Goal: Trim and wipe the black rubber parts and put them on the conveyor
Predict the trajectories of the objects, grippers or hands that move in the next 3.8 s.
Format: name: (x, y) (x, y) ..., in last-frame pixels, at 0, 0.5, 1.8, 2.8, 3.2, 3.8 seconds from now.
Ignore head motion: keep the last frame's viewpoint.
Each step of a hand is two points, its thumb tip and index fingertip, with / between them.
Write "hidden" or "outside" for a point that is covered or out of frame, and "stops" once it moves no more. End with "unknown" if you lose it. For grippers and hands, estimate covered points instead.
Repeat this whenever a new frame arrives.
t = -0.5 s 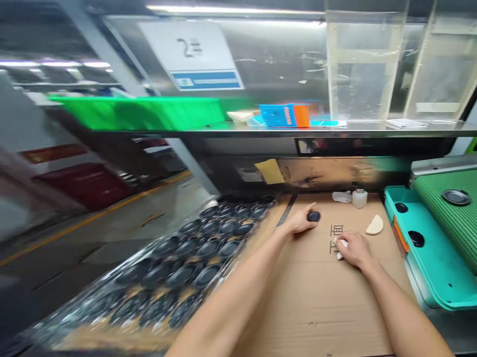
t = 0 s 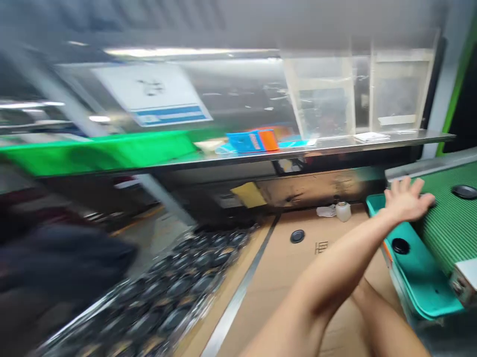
black oval rubber part: (426, 200) (342, 227) (320, 255) (310, 250) (314, 254) (324, 258)
small white cloth: hidden hidden (323, 265) (329, 256) (325, 248) (327, 258)
left hand: (432, 196)/(424, 188) (342, 216)/(337, 219) (311, 245)/(321, 245) (299, 245)/(306, 241) (300, 242)/(317, 249) (310, 241)/(325, 264)

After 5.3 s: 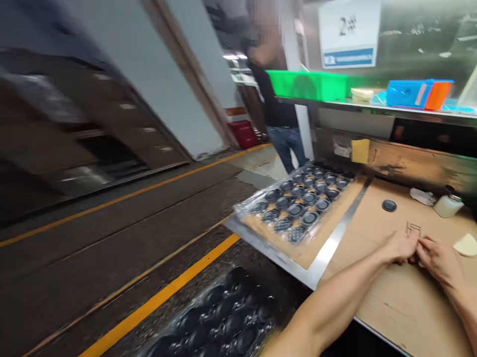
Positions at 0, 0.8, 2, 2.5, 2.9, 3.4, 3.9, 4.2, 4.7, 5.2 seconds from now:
black oval rubber part: (416, 253) (413, 251) (395, 229) (399, 225) (403, 227) (411, 230) (408, 232) (415, 237) stops
small white cloth: hidden (419, 264) (418, 260) (417, 259) (422, 242) (411, 253) (409, 253) (425, 243) (414, 233) (414, 237)
left hand: (416, 232)/(415, 258) (417, 232)/(414, 260) (390, 220)/(407, 228) (394, 209)/(416, 220) (397, 214)/(413, 216) (406, 224)/(418, 226) (402, 222)/(414, 225) (407, 227)/(418, 228) (406, 228)/(419, 229) (404, 226)/(415, 228)
right hand: (413, 244)/(414, 250) (417, 244)/(416, 254) (418, 244)/(415, 247) (418, 242)/(414, 244) (424, 234)/(421, 229) (409, 241)/(404, 241) (408, 242)/(404, 243) (423, 234)/(418, 234) (412, 237)/(407, 236) (413, 238)/(409, 240)

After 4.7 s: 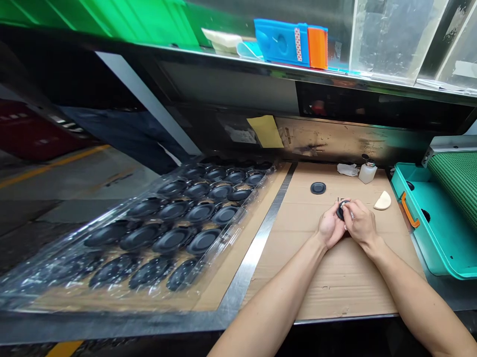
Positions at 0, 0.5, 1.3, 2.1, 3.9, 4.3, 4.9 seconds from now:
black oval rubber part: (341, 211) (341, 210) (330, 202) (334, 204) hidden (299, 230) (299, 230)
black oval rubber part: hidden hidden hidden hidden outside (434, 181) (338, 205)
small white cloth: (344, 205) (346, 209) (353, 226) (353, 227) hidden (364, 232) (357, 227)
left hand: (338, 203)/(348, 200) (336, 201)/(345, 200) (321, 196)/(333, 192) (347, 209)/(330, 187) outside (442, 179)/(433, 173) (340, 200)/(343, 198)
right hand: (343, 210)/(340, 210) (345, 210)/(343, 213) (352, 210)/(351, 214) (352, 210)/(352, 214) unknown

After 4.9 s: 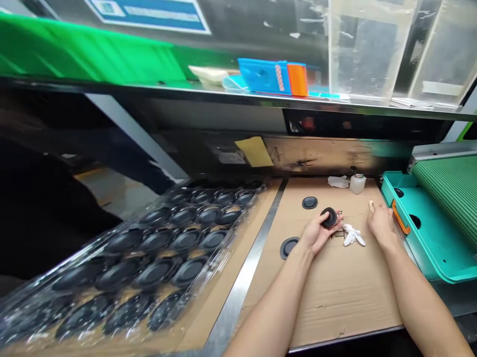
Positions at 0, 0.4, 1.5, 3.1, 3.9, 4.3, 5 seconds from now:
cream half-round sponge: (372, 206) (335, 211) (332, 225) (334, 222) (329, 223) (333, 212) (342, 206)
left hand: (331, 213)/(334, 210) (328, 211)/(336, 209) (326, 209)/(334, 210) (321, 206)/(335, 207) unknown
right hand: (375, 210)/(373, 206) (338, 215)/(339, 209) (337, 223)/(334, 217) (336, 220)/(332, 219) (336, 217)/(335, 210) (335, 213)/(336, 204) (340, 211)/(343, 201)

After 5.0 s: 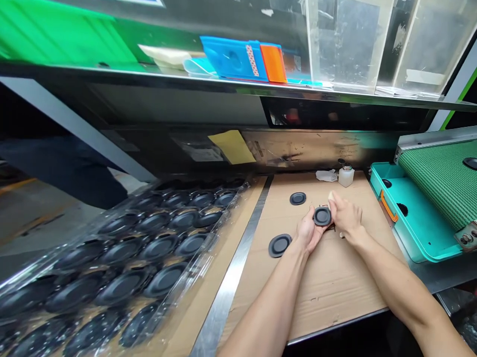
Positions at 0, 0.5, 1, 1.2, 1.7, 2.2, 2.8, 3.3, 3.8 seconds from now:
black oval rubber part: (322, 216) (316, 212) (315, 210) (324, 213) (305, 207) (305, 210) (321, 217) (322, 215) (318, 213)
small white cloth: (342, 235) (342, 235) (327, 216) (322, 220) (330, 228) (321, 227) (349, 178) (343, 163) (331, 170)
cream half-round sponge: (332, 200) (351, 203) (356, 205) stops
left hand: (314, 207)/(327, 205) (309, 206)/(319, 199) (307, 203)/(316, 196) (319, 205)/(328, 199) (295, 198)/(310, 196) (294, 202)/(310, 203) (308, 199)/(327, 206) (317, 206)/(329, 203) (306, 200)/(325, 207)
right hand: (330, 205)/(333, 195) (353, 200)/(357, 198) (330, 213)/(330, 213) (324, 217)/(322, 215) (330, 217)/(331, 218) (326, 228)/(327, 226) (352, 177)/(350, 175) (351, 165)/(348, 165) (340, 171)/(341, 175)

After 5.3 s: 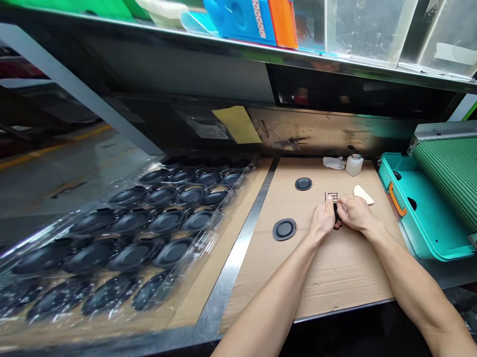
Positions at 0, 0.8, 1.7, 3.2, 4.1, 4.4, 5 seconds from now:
black oval rubber part: (335, 210) hidden (326, 201) (318, 195) (324, 194) (323, 199) (323, 193)
small white cloth: (339, 203) (343, 205) (335, 201) (365, 219) stops
cream half-round sponge: (363, 194) (363, 194) (363, 194) (358, 190) (335, 189) (328, 192) (317, 200)
right hand: (341, 204)/(340, 209) (342, 201)/(340, 203) (338, 193)/(339, 193) (346, 193)/(349, 197) (331, 201)/(329, 192) (330, 202)/(326, 193) (319, 210)/(316, 201)

